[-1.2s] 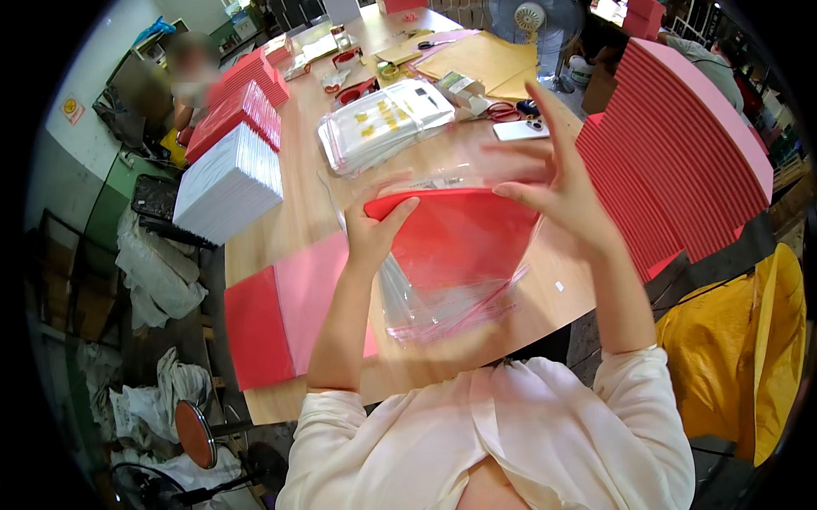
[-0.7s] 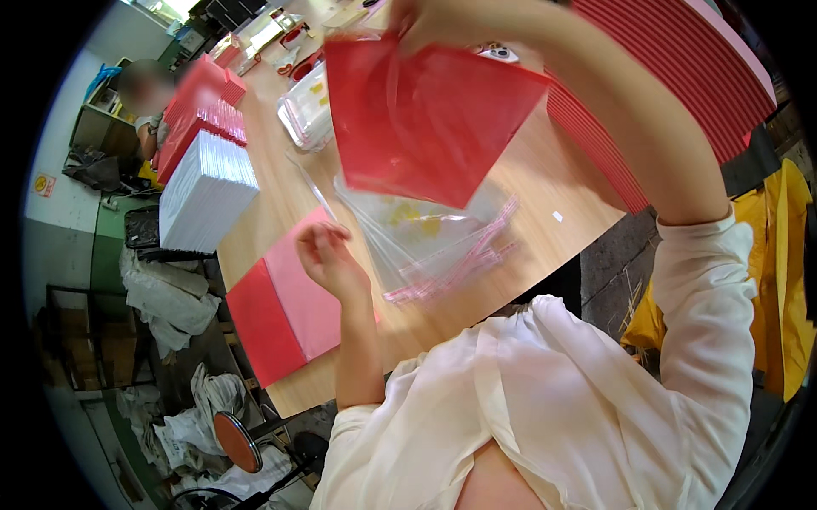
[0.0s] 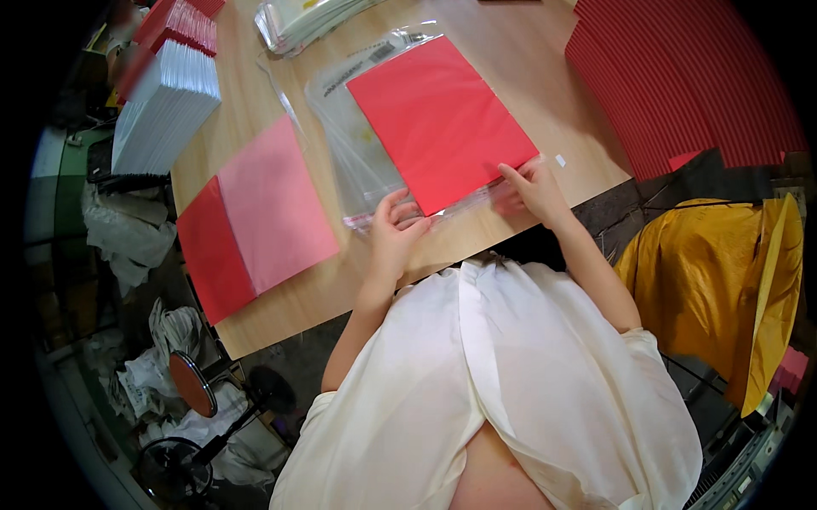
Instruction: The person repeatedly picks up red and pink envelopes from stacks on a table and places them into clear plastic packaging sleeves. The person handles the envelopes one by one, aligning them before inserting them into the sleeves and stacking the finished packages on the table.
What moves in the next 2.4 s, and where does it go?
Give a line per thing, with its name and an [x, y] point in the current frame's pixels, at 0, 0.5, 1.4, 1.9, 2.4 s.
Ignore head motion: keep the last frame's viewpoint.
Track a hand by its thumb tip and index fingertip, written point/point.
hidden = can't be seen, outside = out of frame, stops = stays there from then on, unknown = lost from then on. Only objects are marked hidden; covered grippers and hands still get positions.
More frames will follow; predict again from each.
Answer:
left hand: [428, 218]/[408, 192] [420, 216]/[406, 192] [426, 220]/[421, 217] [426, 224]/[422, 223] [414, 224]/[407, 226]
right hand: [500, 174]/[505, 183] [441, 226]/[443, 216] [453, 220]/[456, 211] [439, 224]/[440, 213] [641, 218]/[639, 219]

